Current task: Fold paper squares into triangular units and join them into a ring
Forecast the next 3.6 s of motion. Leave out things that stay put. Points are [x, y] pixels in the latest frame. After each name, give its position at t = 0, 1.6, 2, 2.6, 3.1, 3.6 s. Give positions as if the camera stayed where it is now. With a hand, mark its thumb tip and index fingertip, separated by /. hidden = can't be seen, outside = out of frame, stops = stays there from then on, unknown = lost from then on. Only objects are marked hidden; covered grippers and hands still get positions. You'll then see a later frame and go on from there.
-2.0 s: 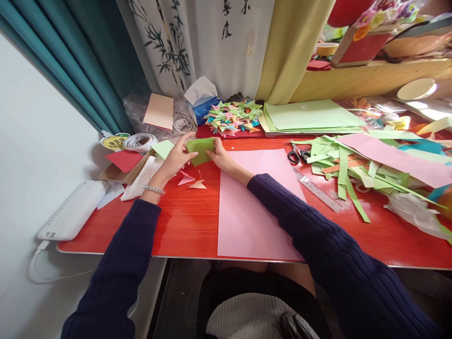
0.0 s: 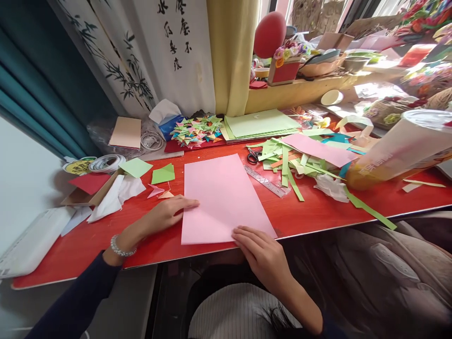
large pink paper sheet: [222, 198] [266, 112] [260, 116] [239, 129] stops
left hand: [186, 211]/[199, 206] [130, 163]/[130, 159] [148, 173]/[150, 174] [148, 178]/[154, 175] [138, 177]/[140, 174] [137, 171]/[138, 175]
right hand: [241, 241]/[232, 237] [313, 82]/[309, 96] unknown

